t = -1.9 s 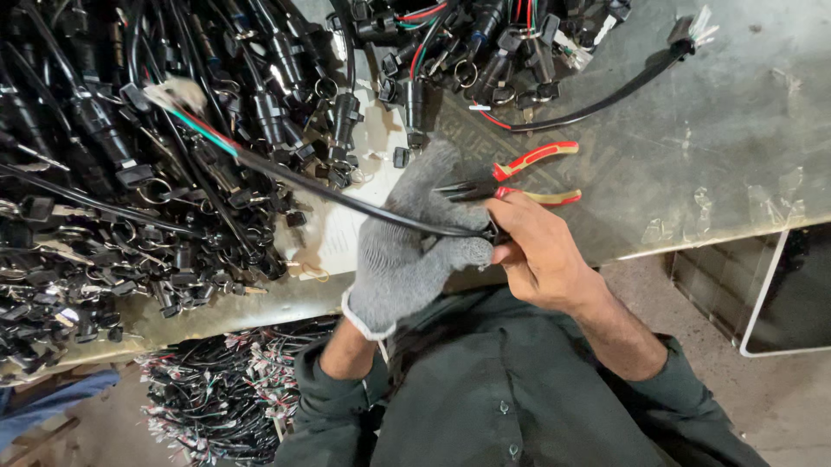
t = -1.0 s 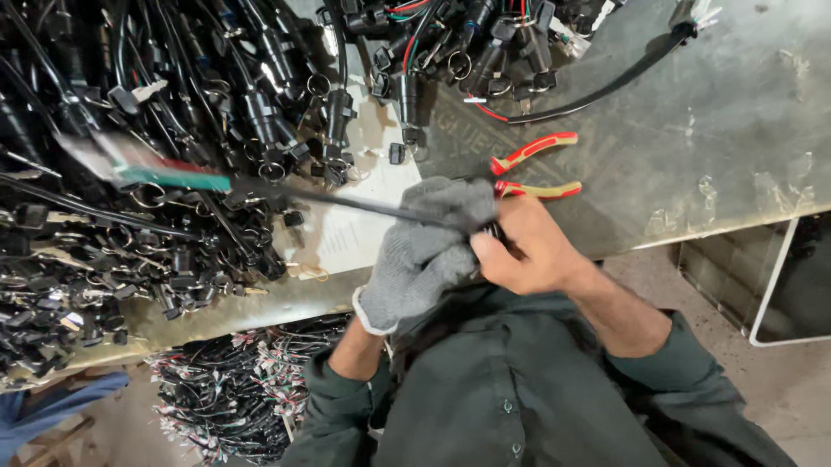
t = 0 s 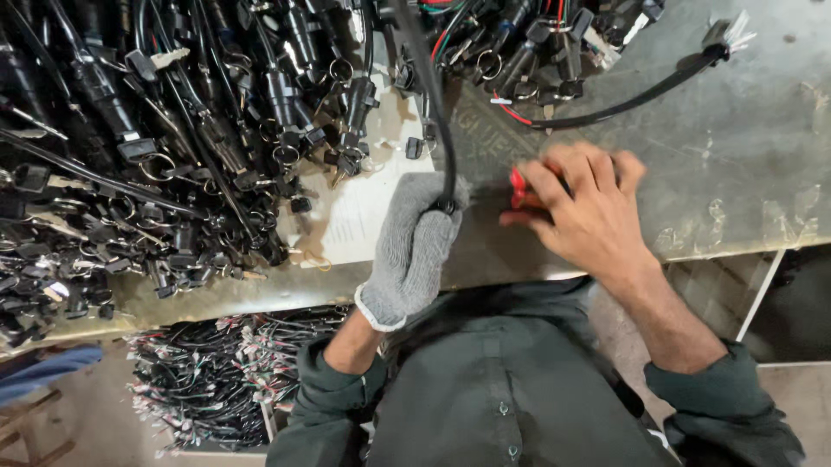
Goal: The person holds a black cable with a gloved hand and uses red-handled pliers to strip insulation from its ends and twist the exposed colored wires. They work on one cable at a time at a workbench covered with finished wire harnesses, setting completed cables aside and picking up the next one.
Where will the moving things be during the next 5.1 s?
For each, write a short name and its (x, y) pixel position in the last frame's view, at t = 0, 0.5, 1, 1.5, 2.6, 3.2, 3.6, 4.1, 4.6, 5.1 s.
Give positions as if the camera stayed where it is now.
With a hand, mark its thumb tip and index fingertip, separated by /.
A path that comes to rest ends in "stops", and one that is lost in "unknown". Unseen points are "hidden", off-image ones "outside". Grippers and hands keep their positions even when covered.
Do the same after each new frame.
red and yellow needle-nose pliers: (519, 189) (518, 220) (518, 221) (525, 243) (525, 249) (546, 234) (529, 213) (550, 183) stops
black ignition switch cable: (435, 97) (547, 147) (511, 136) (545, 134) (598, 163) (603, 150) (552, 172) hidden hidden hidden
black ignition switch cable: (626, 105) (626, 105) (626, 105) (626, 105) (626, 105) (626, 105) (626, 105) (638, 100) (532, 110) (415, 310)
left hand: (444, 221)/(451, 195) (446, 263)/(439, 213) (485, 287)/(459, 196) (475, 268)/(458, 211) (496, 293)/(489, 204) (499, 295)/(515, 212) (480, 275)/(465, 206) (423, 179)/(404, 107) (488, 247)/(507, 230) (386, 203)/(437, 202)
right hand: (505, 224)/(531, 171) (498, 222)/(506, 193) (499, 224)/(506, 195) (499, 243)/(525, 226) (499, 261)/(506, 230) (494, 218)/(523, 209) (492, 198)/(531, 193) (528, 126)/(529, 108) (568, 176)/(557, 167) (442, 325)/(441, 302)

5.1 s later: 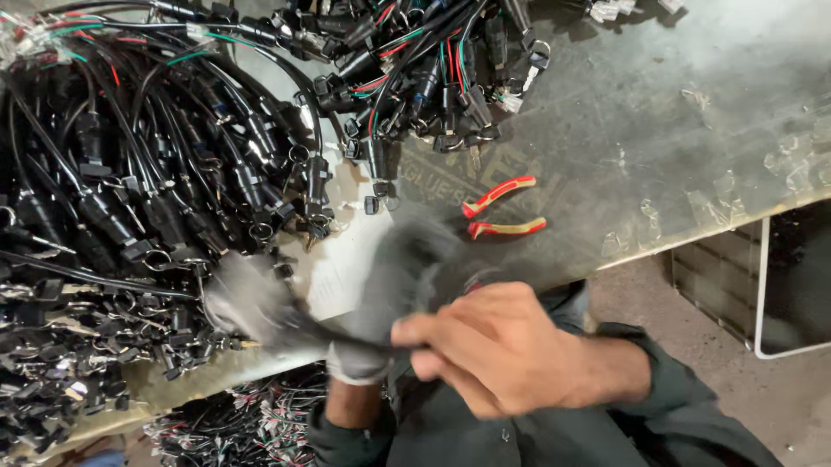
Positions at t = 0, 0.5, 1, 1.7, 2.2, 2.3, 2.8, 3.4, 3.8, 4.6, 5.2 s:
red and yellow needle-nose pliers: (480, 218) (480, 218) (480, 218) (480, 218) (480, 218) (480, 218) (480, 218) (480, 218) (488, 218) (472, 248) (485, 259)
black ignition switch cable: (383, 348) (499, 335) (550, 241) (348, 305) (343, 243) (341, 263) (337, 264) (368, 152) (399, 157) (468, 184) (497, 173)
left hand: (353, 258)/(401, 248) (461, 294)/(459, 286) (461, 280)/(466, 256) (456, 281)/(420, 238) (455, 286)/(444, 250) (455, 275)/(446, 252) (451, 309)/(460, 289) (424, 256)/(421, 213) (423, 265)/(429, 240) (457, 321)/(420, 242) (446, 286)/(426, 236)
right hand: (424, 360)/(419, 338) (450, 357)/(461, 337) (621, 147)/(583, 138) (475, 269)/(465, 237) (481, 271)/(469, 244) (479, 268)/(465, 255) (456, 300)/(449, 285) (451, 276)/(460, 222) (496, 237)/(512, 200) (457, 253)/(475, 227) (494, 267)/(500, 244)

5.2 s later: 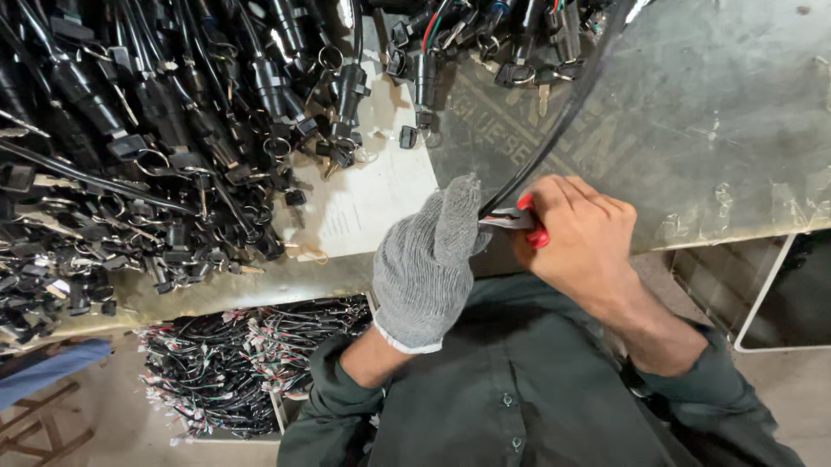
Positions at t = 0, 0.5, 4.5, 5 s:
red and yellow needle-nose pliers: (530, 222) (521, 233) (531, 167) (531, 167)
black ignition switch cable: (561, 123) (589, 122) hidden hidden
left hand: (468, 240)/(462, 183) (482, 273)/(485, 192) unknown
right hand: (519, 227)/(532, 204) (496, 225)/(509, 206) unknown

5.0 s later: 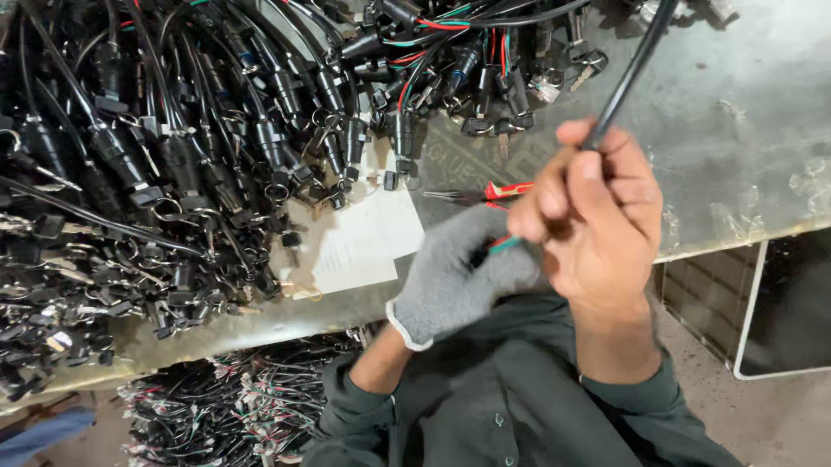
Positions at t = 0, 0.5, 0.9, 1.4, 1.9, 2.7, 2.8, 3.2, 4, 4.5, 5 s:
red and yellow needle-nose pliers: (495, 196) (495, 196) (495, 196) (495, 196) (495, 196) (495, 196) (495, 196) (495, 196) (494, 204) (508, 228) (506, 240)
black ignition switch cable: (597, 134) (406, 295) (505, 255) (616, 275) (362, 253) (389, 150) (379, 160) (364, 220) (371, 119) (525, 163) (542, 163)
left hand: (521, 262)/(519, 236) (346, 255)/(372, 256) (494, 284)/(500, 269) (540, 323)/(552, 290) (467, 240)/(455, 215) (492, 258)/(452, 203) (499, 261)/(479, 224) (481, 280)/(477, 270) (416, 223)/(424, 201) (430, 260)/(430, 224) (442, 277)/(435, 219)
right hand: (578, 168)/(564, 148) (438, 317)/(443, 299) (539, 275)/(533, 229) (754, 223)/(692, 200) (498, 247)/(487, 222) (499, 237)/(488, 216) (499, 243)/(488, 235) (483, 265)/(469, 258) (477, 234)/(509, 188) (510, 232)/(493, 207) (465, 241)/(500, 224)

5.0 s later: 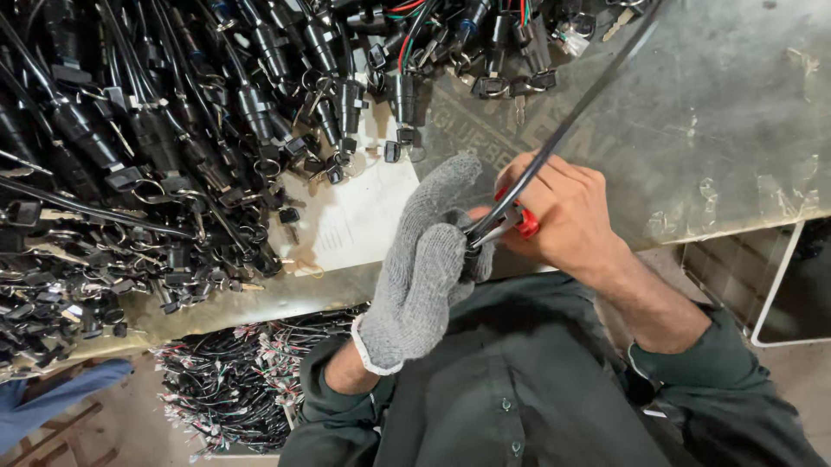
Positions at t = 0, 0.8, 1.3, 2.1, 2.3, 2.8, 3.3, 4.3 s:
red and yellow needle-nose pliers: (518, 217) (527, 225) (515, 223) (523, 233) (536, 237) (523, 173) (518, 166) (518, 166)
black ignition switch cable: (562, 130) (537, 120) (544, 117) (564, 127) (599, 164) hidden hidden hidden
left hand: (447, 256)/(440, 194) (487, 252)/(458, 194) (473, 265)/(458, 180) (490, 259)/(472, 180) (505, 298)/(519, 206) (357, 215)/(321, 153) (399, 174)/(369, 111) (290, 298)/(352, 276)
right hand: (475, 213)/(513, 195) (519, 223)/(530, 206) (507, 231)/(521, 207) (499, 227)/(515, 206) (486, 221)/(507, 209) (487, 202)/(522, 136) outside (435, 287)/(450, 272)

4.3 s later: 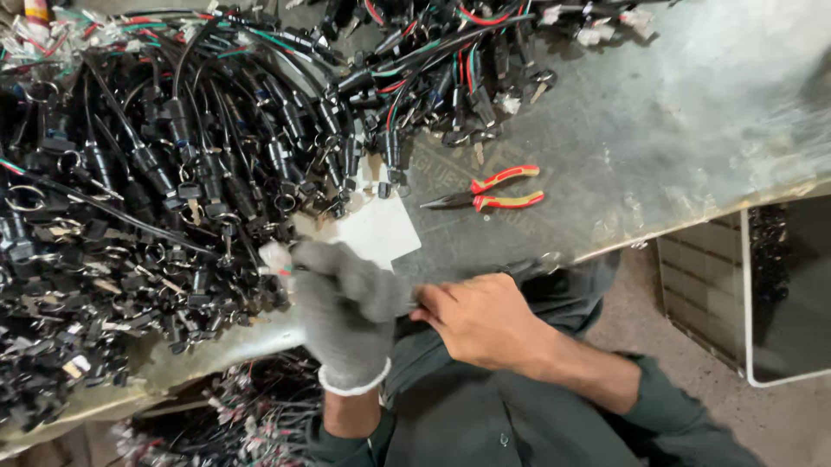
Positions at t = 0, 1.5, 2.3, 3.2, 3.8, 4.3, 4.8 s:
black ignition switch cable: (413, 298) (390, 170) (333, 255) (355, 206) (359, 194) (374, 190) (357, 221)
left hand: (303, 292)/(355, 277) (435, 230)/(445, 211) (469, 264)/(427, 216) (450, 251)/(437, 218) (442, 246)/(408, 194) (470, 251)/(434, 207) (461, 287)/(468, 266)
right hand: (427, 312)/(439, 296) (472, 250)/(450, 221) (495, 258)/(467, 224) (470, 262)/(466, 228) (464, 252)/(459, 221) (487, 260)/(478, 270) (473, 275)/(430, 254)

